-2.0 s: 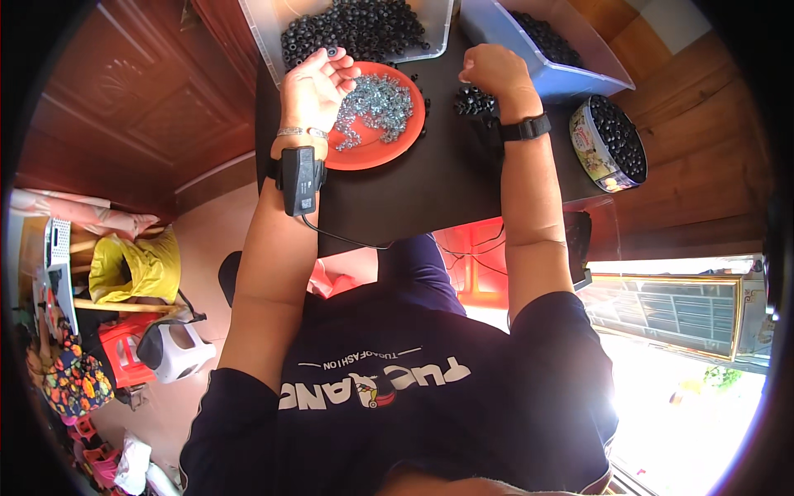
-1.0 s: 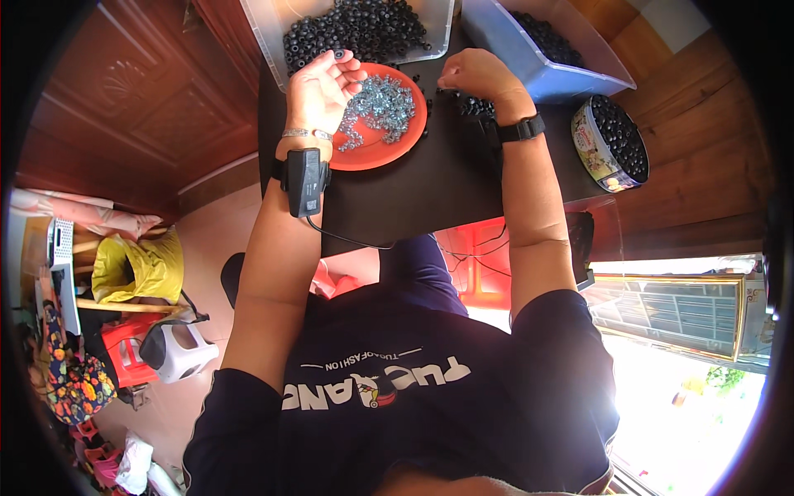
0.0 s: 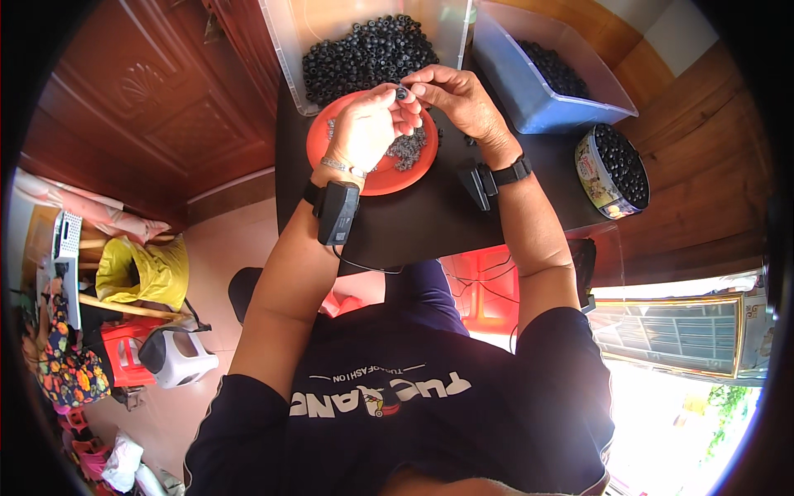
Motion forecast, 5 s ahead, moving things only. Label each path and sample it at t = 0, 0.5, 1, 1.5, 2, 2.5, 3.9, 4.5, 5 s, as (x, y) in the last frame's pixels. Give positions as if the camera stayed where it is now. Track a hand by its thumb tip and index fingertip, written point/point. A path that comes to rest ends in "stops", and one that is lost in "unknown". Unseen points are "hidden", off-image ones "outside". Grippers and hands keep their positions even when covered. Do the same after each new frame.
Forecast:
right hand: (415, 89)/(405, 85) (421, 84)/(411, 79) (419, 89)/(411, 75) (417, 95)/(407, 81) (411, 98)/(404, 89) (409, 95)/(404, 87) (396, 107)/(398, 85) (397, 106)/(397, 87) (398, 91)/(399, 75)

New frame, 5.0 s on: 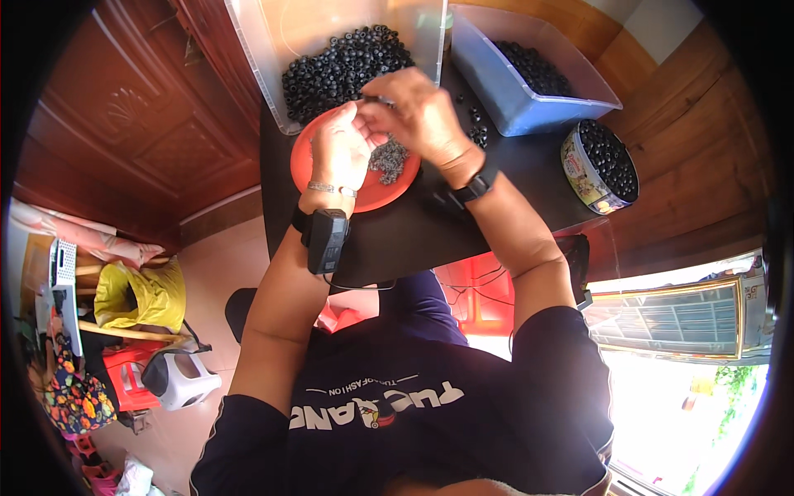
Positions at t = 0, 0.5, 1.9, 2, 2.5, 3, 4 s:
small black plastic housing: hidden hidden (331, 223) (322, 230) (323, 252) (323, 241) (319, 246)
left hand: (348, 105)/(369, 103) (341, 103)/(361, 104) (315, 217)/(339, 210) (304, 226)/(328, 219) (305, 254)/(326, 250) (306, 239)/(327, 237) (305, 244)/(322, 247)
right hand: (377, 104)/(378, 88) (489, 53)/(487, 42) (338, 237)/(321, 207) (334, 243)/(322, 211) (328, 269)/(321, 252) (328, 254)/(327, 234) (374, 218)/(362, 209)

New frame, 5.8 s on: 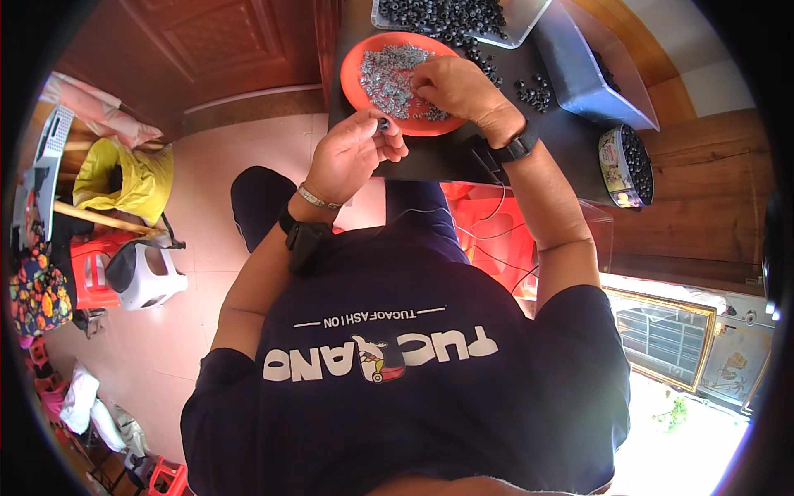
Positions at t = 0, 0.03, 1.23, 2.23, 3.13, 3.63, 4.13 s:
small black plastic insert: hidden hidden hidden (483, 74) (387, 115) (385, 119) (381, 121)
right hand: (420, 91)/(419, 86) (420, 91)/(419, 85) (398, 131)/(391, 120) (487, 78)/(484, 73) (398, 115)/(385, 101) (396, 122)/(383, 110) (391, 122)/(379, 116)

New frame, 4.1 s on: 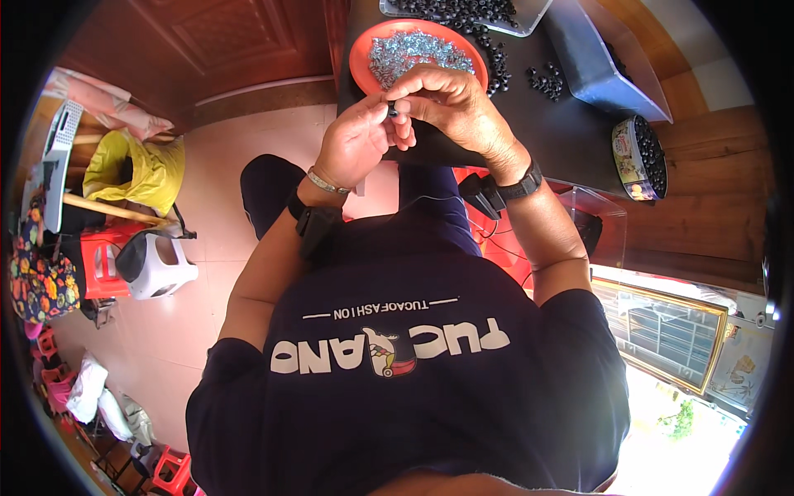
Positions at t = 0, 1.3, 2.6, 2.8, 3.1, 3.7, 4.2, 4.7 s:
left hand: (378, 104)/(398, 111) (376, 100)/(395, 101) (374, 102)/(393, 104) (362, 104)/(385, 103) (375, 105)/(401, 113) (381, 111)/(398, 128) (386, 110)/(398, 131) (384, 124)/(398, 133)
right hand: (402, 105)/(390, 99) (396, 119)/(398, 97) (390, 121)/(393, 104) (385, 122)/(386, 107) (407, 120)/(413, 104) (637, 40)/(669, 17) unknown

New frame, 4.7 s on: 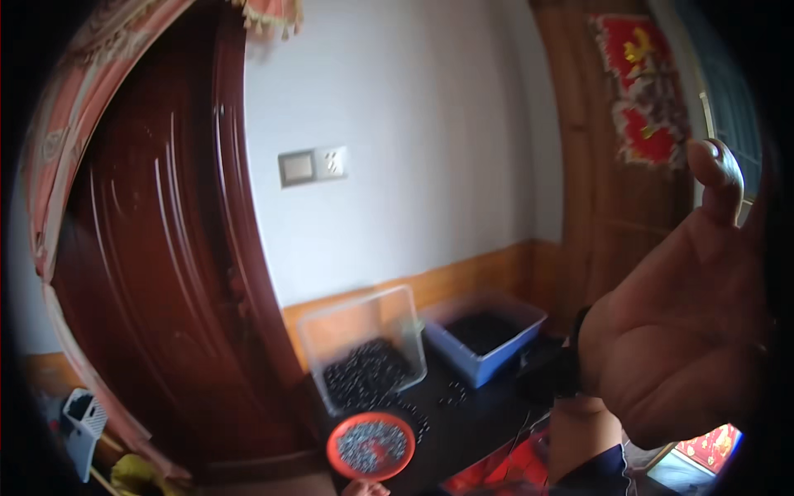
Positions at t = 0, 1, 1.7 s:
right hand: (545, 384)/(712, 214) (492, 387)/(536, 273) (455, 363)/(476, 299)

